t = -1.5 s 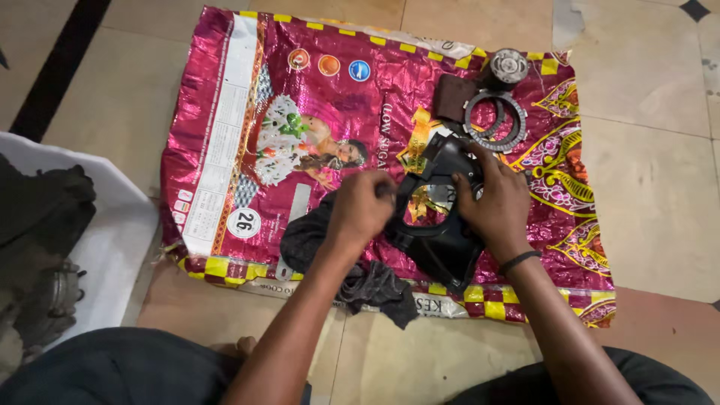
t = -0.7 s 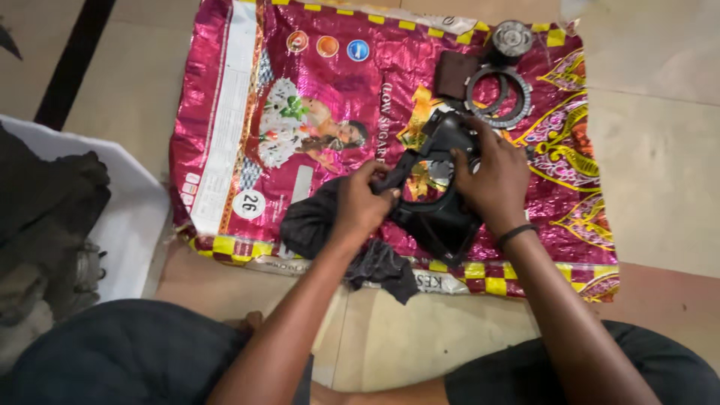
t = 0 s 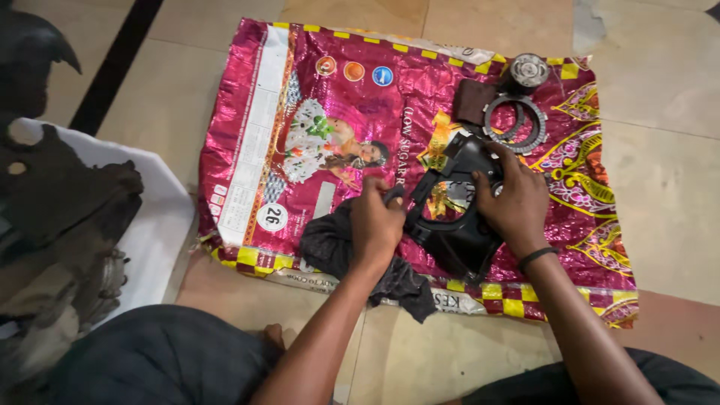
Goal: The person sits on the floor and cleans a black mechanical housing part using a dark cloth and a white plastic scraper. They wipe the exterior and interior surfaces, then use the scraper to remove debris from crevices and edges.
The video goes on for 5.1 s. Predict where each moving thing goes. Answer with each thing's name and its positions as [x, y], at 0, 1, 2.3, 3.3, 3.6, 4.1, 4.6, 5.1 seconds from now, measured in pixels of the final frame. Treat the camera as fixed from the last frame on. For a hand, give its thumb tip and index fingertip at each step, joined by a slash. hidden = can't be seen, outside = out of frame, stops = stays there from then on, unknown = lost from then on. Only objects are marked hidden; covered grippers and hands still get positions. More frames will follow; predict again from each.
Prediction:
black mechanical housing: [459, 210] [463, 212] [464, 210] [474, 216] [470, 215] [469, 196] [538, 176] [522, 155]
dark cloth: [351, 256] [353, 256] [367, 269] [398, 248] [412, 228] [396, 230] [343, 269] [343, 269]
left hand: [398, 197]/[384, 186] [418, 253]/[422, 247] [364, 182]/[362, 169] [400, 183]/[403, 169] [507, 179]/[517, 169] [384, 173]/[380, 173] [395, 198]/[374, 144] [411, 154]/[411, 145]
right hand: [475, 174]/[489, 144] [482, 175]/[500, 146] [479, 171]/[503, 144] [477, 188]/[464, 173] [481, 207]/[507, 158] [480, 203]/[509, 157] [561, 177]/[528, 142] [519, 165]/[457, 167]

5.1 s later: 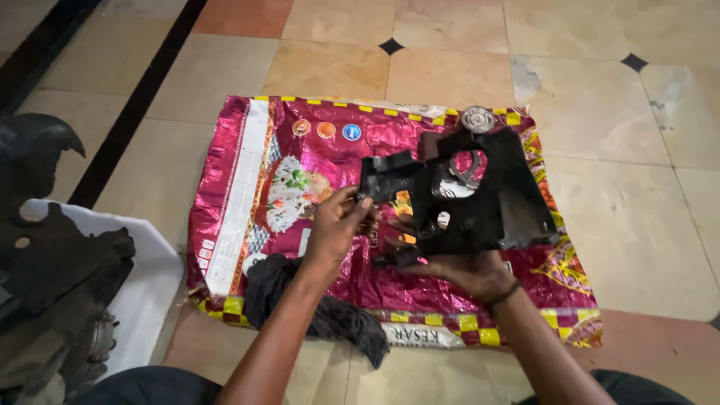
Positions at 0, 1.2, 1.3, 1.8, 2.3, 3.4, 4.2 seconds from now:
black mechanical housing: [467, 197] [447, 233] [442, 231] [447, 232] [447, 235] [448, 229] [445, 226]
dark cloth: [317, 312] [296, 308] [293, 305] [266, 238] [251, 222] stops
flat white scraper: [311, 268] [311, 268] [311, 268] [311, 268] [305, 255] [380, 224] [376, 223]
left hand: [370, 203]/[372, 195] [339, 333]/[342, 301] [327, 319]/[341, 309] [223, 194]/[221, 176] [307, 277]/[302, 258] [364, 211]/[362, 210] [378, 229]/[378, 231]
right hand: [464, 206]/[413, 212] [506, 191]/[480, 197] [496, 190]/[477, 193] [500, 191]/[487, 191] [510, 185]/[487, 188] [493, 201]/[484, 195] [485, 188]/[476, 195]

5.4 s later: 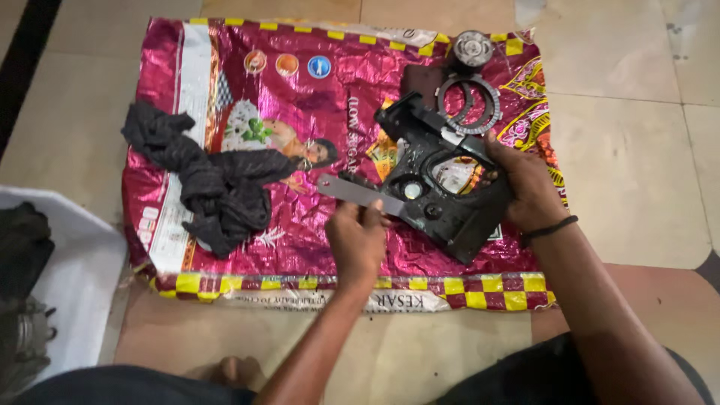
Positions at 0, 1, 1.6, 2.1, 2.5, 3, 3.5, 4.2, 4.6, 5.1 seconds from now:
flat white scraper: [361, 196] [370, 201] [373, 199] [367, 197] [366, 190] [385, 203] [366, 194] [386, 213] [367, 207] [393, 214]

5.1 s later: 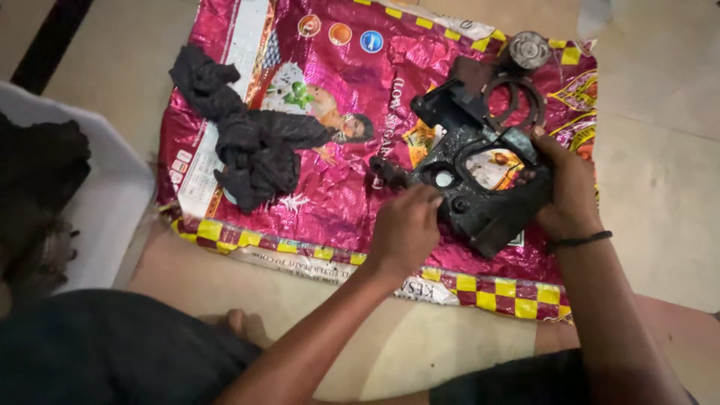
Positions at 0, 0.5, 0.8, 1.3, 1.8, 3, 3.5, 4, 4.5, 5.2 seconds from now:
flat white scraper: [423, 194] [421, 183] [415, 179] [428, 196] [424, 200] [408, 167] [408, 177] [406, 165] [409, 163] [392, 182]
left hand: [420, 195]/[430, 192] [432, 198]/[437, 197] [426, 197]/[429, 201] [434, 198]/[426, 211] [437, 204]/[436, 217] [432, 185]/[429, 192] [424, 189]/[419, 198] [428, 180]/[433, 194] [427, 174]/[422, 187] [414, 186]/[419, 203]
right hand: [540, 133]/[528, 136] [539, 133]/[530, 135] [540, 129]/[533, 137] [548, 127]/[537, 136] [548, 130]/[541, 140] [553, 129]/[550, 140] [552, 133]/[548, 145] [558, 133]/[554, 142] [556, 137]/[548, 137] [550, 136]/[535, 150]

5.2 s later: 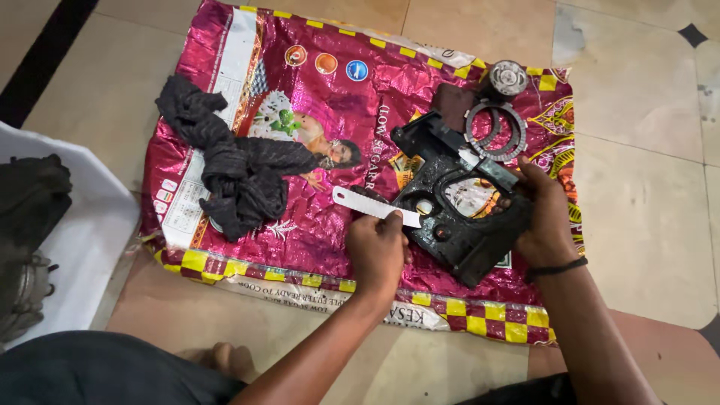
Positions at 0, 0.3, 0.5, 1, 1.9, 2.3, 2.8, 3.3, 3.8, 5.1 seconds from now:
flat white scraper: [376, 208] [391, 204] [392, 217] [397, 214] [384, 195] [425, 209] [417, 189] [446, 213] [417, 189] [437, 201]
left hand: [397, 211]/[403, 228] [411, 212]/[417, 223] [409, 211]/[415, 218] [421, 217]/[426, 231] [410, 196]/[415, 210] [440, 208]/[438, 217] [431, 193]/[424, 212] [446, 208]/[442, 214] [432, 201]/[426, 215] [449, 212]/[444, 224]

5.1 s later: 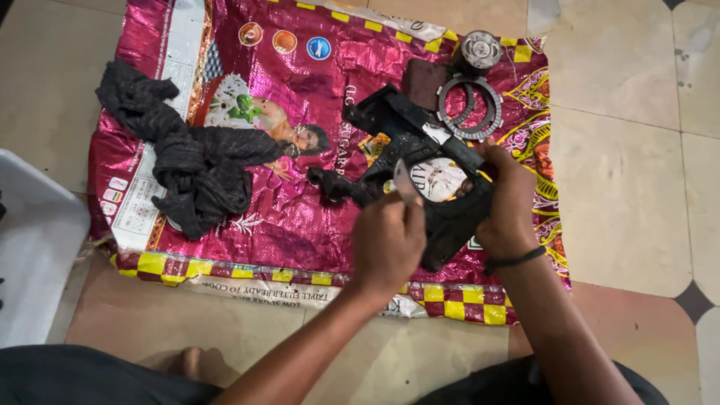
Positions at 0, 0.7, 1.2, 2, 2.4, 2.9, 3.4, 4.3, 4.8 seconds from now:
black mechanical housing: [425, 180] [425, 170] [423, 171] [420, 170] [421, 174] [418, 184] [427, 172] [432, 164] [430, 162]
flat white scraper: [406, 186] [396, 172] [386, 169] [372, 163] [366, 160] [372, 166] [426, 201] [398, 184] hidden
left hand: [419, 197]/[414, 210] [416, 191]/[411, 217] [405, 184]/[404, 207] [420, 200]/[418, 211] [388, 173]/[391, 188] [390, 172]/[384, 183] [423, 209]/[423, 214] [410, 187]/[409, 197] [417, 197]/[415, 200]
right hand: [491, 146]/[474, 150] [494, 155]/[484, 160] [499, 159]/[484, 169] [499, 164]/[472, 168] [487, 160]/[466, 165] [463, 153]/[452, 169] [478, 140]/[467, 169] [486, 148]/[470, 167] [488, 151]/[471, 170]

